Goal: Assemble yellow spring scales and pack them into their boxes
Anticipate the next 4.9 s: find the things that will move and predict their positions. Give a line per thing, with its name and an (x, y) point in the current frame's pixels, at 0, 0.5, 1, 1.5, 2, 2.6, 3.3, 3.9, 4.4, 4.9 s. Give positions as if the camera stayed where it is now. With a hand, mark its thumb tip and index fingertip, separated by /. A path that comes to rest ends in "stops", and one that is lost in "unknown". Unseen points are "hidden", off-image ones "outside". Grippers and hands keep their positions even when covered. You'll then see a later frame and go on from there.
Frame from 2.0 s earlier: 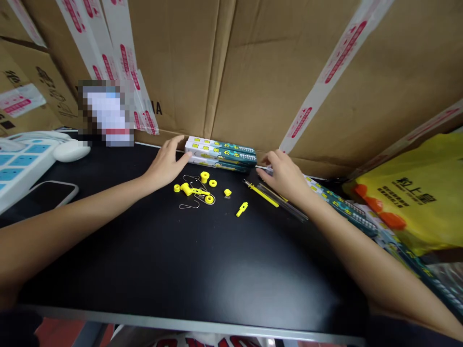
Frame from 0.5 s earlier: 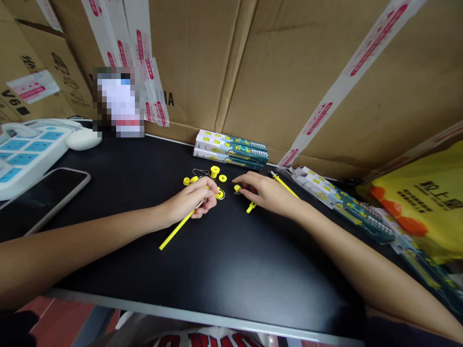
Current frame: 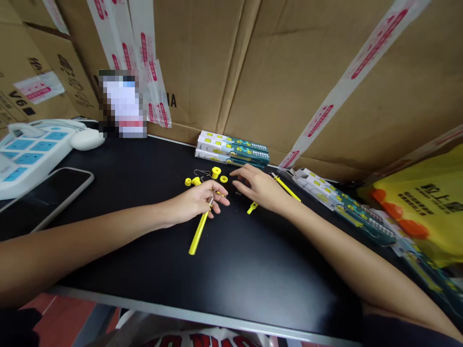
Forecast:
yellow scale rod with metal tip: (200, 227) (225, 203) (226, 188) (227, 190) (229, 186) (228, 186) (224, 223) (217, 211) (213, 184) (205, 182)
yellow ring collar: (224, 179) (237, 185) (246, 196) (246, 198) (250, 192) (246, 194) (228, 226) (208, 214) hidden hidden
left hand: (212, 211)/(225, 196) (221, 195)/(218, 183) (215, 177)/(205, 173) (219, 185)/(206, 181) (219, 182)/(206, 178) (219, 185)/(207, 178) (234, 243)/(232, 221) (221, 215)/(226, 203) (213, 189)/(220, 182) (213, 185)/(218, 180)
right hand: (236, 184)/(229, 177) (234, 192)/(236, 186) (242, 205)/(247, 196) (241, 206)/(244, 196) (247, 200)/(255, 192) (246, 192)/(248, 196) (226, 226)/(238, 217) (236, 207)/(243, 207) (249, 198)/(250, 197) (253, 203)/(251, 205)

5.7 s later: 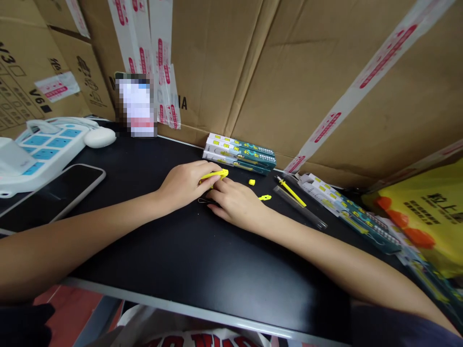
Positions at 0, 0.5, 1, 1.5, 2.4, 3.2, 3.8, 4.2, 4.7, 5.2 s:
yellow scale rod with metal tip: (208, 175) (209, 179) (221, 204) (224, 208) (229, 211) (227, 216) (226, 217) (225, 215) (228, 215) (231, 216)
metal wire hook: (205, 201) (214, 217) hidden hidden (240, 213) (236, 218) (239, 216) (238, 215) (238, 215) (241, 213)
left hand: (217, 177)/(222, 174) (220, 180)/(223, 177) (232, 217)/(228, 207) (229, 211)/(224, 216) (233, 213)/(228, 222) (226, 219)/(219, 230) (225, 220)/(224, 231) (227, 218)/(225, 229) (227, 218)/(223, 230) (228, 215)/(227, 230)
right hand: (212, 205)/(210, 197) (226, 214)/(226, 215) (229, 207)/(235, 205) (236, 215)/(239, 212) (236, 216)/(239, 221) (234, 223)/(238, 227) (233, 223)/(244, 226) (234, 219)/(243, 224) (234, 223)/(236, 224) (236, 219)/(240, 224)

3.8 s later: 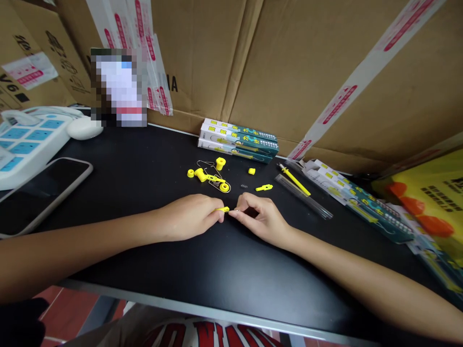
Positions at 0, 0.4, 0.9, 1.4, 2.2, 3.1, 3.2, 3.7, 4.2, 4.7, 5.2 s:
right hand: (229, 216)/(242, 219) (230, 212)/(240, 216) (230, 215)/(233, 216) (233, 212)/(237, 216) (232, 211)/(242, 217) (232, 216)/(239, 217) (232, 217)/(239, 219) (230, 215)/(241, 216) (229, 215)/(240, 217) (232, 214)/(240, 218) (234, 220)/(239, 220)

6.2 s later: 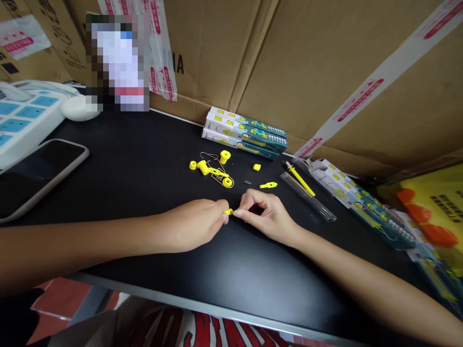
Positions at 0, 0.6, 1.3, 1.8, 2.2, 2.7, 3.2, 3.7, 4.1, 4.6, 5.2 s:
yellow scale rod with metal tip: (228, 212) (226, 207) (228, 207) (230, 212) (229, 214) (230, 224) (229, 228) (233, 230) (230, 230) (231, 229) (231, 206)
metal wire hook: hidden hidden (237, 216) (235, 221) (234, 223) (233, 232) (233, 236) (235, 238) (235, 239) (243, 224) (241, 223)
left hand: (226, 215)/(221, 226) (226, 210)/(229, 209) (239, 223)/(225, 211) (235, 230)/(228, 218) (227, 231)/(221, 220) (223, 240)/(211, 223) (222, 244)/(210, 224) (229, 249)/(217, 223) (229, 250)/(210, 227) (233, 234)/(210, 224) (224, 210)/(220, 203)
right hand: (232, 215)/(247, 216) (232, 208)/(246, 217) (231, 227)/(239, 228) (231, 216)/(236, 212) (239, 213)/(245, 219) (236, 207)/(249, 228) (228, 198)/(241, 226) (225, 198)/(245, 220) (226, 199)/(244, 223) (237, 187)/(251, 217) (226, 212)/(229, 217)

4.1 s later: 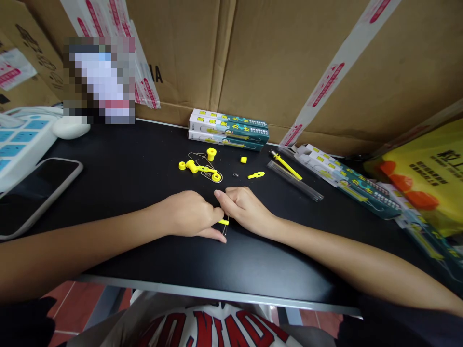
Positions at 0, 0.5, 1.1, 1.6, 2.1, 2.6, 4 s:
yellow scale rod with metal tip: (223, 222) (222, 220) (219, 199) (210, 195) (216, 162) (211, 176) (190, 199)
yellow ring collar: hidden hidden hidden hidden (227, 173) (220, 196) (181, 212)
metal wire hook: (226, 227) (231, 213) (229, 213) (228, 213) (232, 195) (231, 210) (193, 219)
left hand: (223, 240)/(204, 221) (224, 224)/(203, 218) (214, 203)/(210, 197) (216, 200)/(215, 187) (205, 154)/(207, 151) (210, 157)/(218, 150) (215, 172)/(210, 180)
right hand: (213, 192)/(233, 212) (221, 179)/(238, 206) (214, 204)/(219, 209) (215, 194)/(223, 209) (230, 172)/(222, 186) (222, 183)/(222, 192) (258, 177)/(255, 179)

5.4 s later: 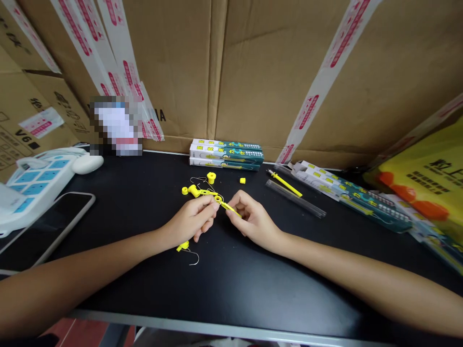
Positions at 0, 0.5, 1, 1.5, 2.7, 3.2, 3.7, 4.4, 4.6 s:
right hand: (225, 211)/(231, 214) (226, 215)/(230, 218) (225, 217)/(227, 218) (224, 220)/(228, 221) (223, 221)/(228, 222) (225, 210)/(226, 212) (225, 211)/(232, 211) (222, 216)/(233, 213) (222, 216)/(233, 213)

